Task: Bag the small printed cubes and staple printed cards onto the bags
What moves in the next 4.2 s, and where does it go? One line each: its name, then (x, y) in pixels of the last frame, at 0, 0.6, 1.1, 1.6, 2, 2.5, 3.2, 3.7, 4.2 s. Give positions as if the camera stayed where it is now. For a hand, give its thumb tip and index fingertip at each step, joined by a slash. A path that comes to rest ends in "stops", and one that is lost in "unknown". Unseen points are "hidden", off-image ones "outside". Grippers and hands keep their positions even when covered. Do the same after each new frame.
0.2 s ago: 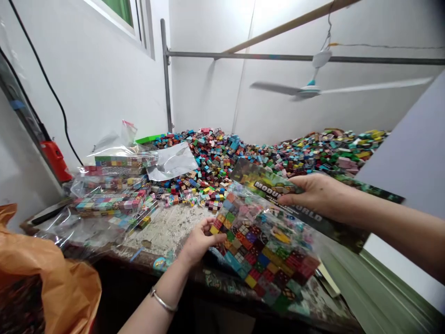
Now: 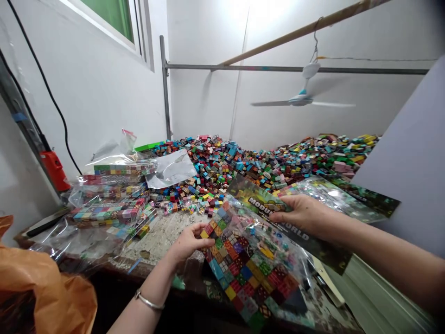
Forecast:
clear bag of printed cubes: (252, 269) (233, 316) (193, 267) (190, 268) (192, 265) (190, 264) (191, 273) (194, 271) (196, 264)
green Module World header card: (284, 223) (257, 258) (241, 248) (237, 260) (237, 255) (235, 255) (237, 266) (236, 261) (238, 268)
cream and metal stapler: (327, 284) (327, 284) (327, 284) (327, 284) (327, 284) (327, 284) (327, 284) (327, 284) (309, 258)
left hand: (216, 243)/(215, 231) (189, 305)/(192, 281) (177, 231)/(178, 228) (189, 224)/(188, 222) (217, 220)/(215, 221) (220, 208)/(217, 217) (224, 220)/(217, 221) stops

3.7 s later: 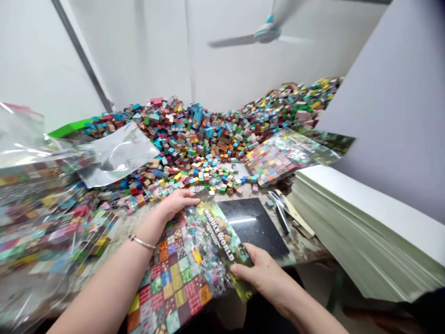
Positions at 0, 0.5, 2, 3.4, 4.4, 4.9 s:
clear bag of printed cubes: (178, 274) (181, 260) (181, 266) (176, 280) (174, 297) (174, 295)
green Module World header card: (224, 241) (227, 245) (231, 248) (226, 244) (231, 264) (232, 265)
cream and metal stapler: (290, 213) (288, 210) (263, 214) (238, 207) (255, 224) (255, 227)
left hand: (204, 201)/(196, 203) (204, 201)/(198, 202) (205, 202)/(195, 204) (204, 206)/(200, 206) (214, 217)/(209, 216) (218, 220)/(210, 219)
right hand: (233, 268)/(231, 260) (281, 220)/(292, 212) (275, 229)/(270, 213) (252, 217)/(245, 214) (274, 232)/(256, 218) (276, 234)/(257, 221)

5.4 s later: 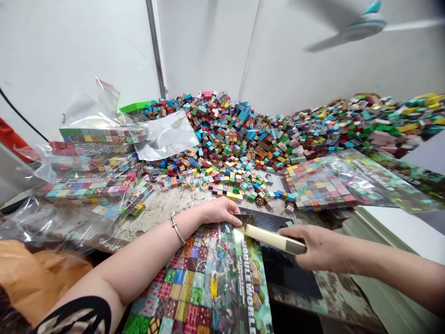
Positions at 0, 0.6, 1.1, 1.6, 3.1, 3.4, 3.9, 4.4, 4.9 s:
clear bag of printed cubes: (191, 283) (193, 282) (192, 281) (192, 281) (192, 280) (193, 275) stops
green Module World header card: (253, 280) (253, 275) (253, 273) (252, 271) (251, 270) (253, 271) stops
cream and metal stapler: (274, 240) (264, 235) (264, 234) (263, 234) hidden (280, 242) (283, 239) (283, 239) (279, 246)
right hand: (303, 259)/(284, 251) (288, 246)/(269, 239) (287, 246)/(265, 234) (285, 244)/(263, 232) unknown

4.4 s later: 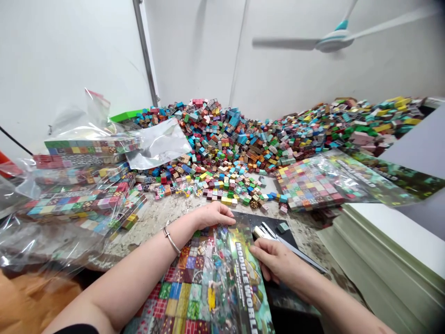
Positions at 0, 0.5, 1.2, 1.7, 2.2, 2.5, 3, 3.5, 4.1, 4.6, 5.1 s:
green Module World header card: (250, 280) (250, 281) (250, 279) (248, 276) (249, 276) (248, 276) (248, 276) (249, 276) (247, 277) (247, 274) (246, 272)
cream and metal stapler: (277, 241) (275, 249) (275, 246) (263, 236) (262, 236) (260, 232) (256, 232) (255, 232) (254, 232) (250, 232) (250, 233)
right hand: (248, 247)/(257, 260) (281, 268)/(285, 242) (301, 271)/(284, 264) (290, 254)/(276, 252) (283, 248)/(273, 246) (279, 236)/(273, 236) (274, 237)/(268, 236) (272, 235)/(266, 235) (272, 243)/(261, 231) (270, 249)/(264, 239) (268, 242)/(266, 239)

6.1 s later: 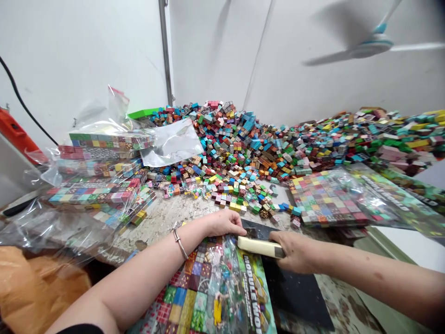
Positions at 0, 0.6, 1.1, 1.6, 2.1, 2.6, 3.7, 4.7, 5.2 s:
clear bag of printed cubes: (196, 292) (195, 294) (195, 293) (194, 296) (193, 299) (193, 300) (196, 292) (205, 280) (190, 290)
green Module World header card: (256, 289) (258, 291) (257, 291) (258, 287) (258, 290) (257, 290) (256, 287) (255, 284) (259, 298)
left hand: (248, 235)/(239, 232) (245, 235)/(238, 232) (248, 233)/(240, 231) (240, 236)/(239, 234) (238, 235)/(239, 235) (241, 236)/(239, 234) (252, 249)/(240, 233) (251, 251)/(241, 235) (178, 232)/(179, 230)
right hand: (284, 260)/(276, 254) (280, 253)/(270, 250) (275, 252)/(268, 246) (275, 251)/(268, 243) (277, 252)/(276, 250) (278, 262)/(272, 245) (281, 262)/(276, 255) (286, 270)/(277, 263) (287, 269)/(278, 263)

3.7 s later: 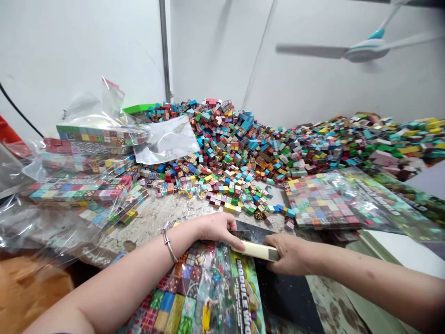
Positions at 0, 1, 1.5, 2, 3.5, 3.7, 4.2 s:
clear bag of printed cubes: (184, 297) (195, 285) (178, 296) (176, 293) (181, 239) stops
green Module World header card: (247, 292) (246, 289) (250, 304) (247, 306) (214, 297) (212, 299) (211, 299)
left hand: (244, 252)/(233, 235) (244, 254)/(234, 237) (167, 234)/(169, 231) (134, 322)/(146, 311) (238, 309)/(232, 261) (236, 303)/(231, 264) (236, 302)/(231, 263)
right hand: (274, 266)/(269, 258) (278, 274)/(269, 266) (279, 272)/(270, 267) (277, 274)/(271, 269) (261, 268)/(270, 272) (263, 269)/(266, 267) (262, 276)/(267, 271)

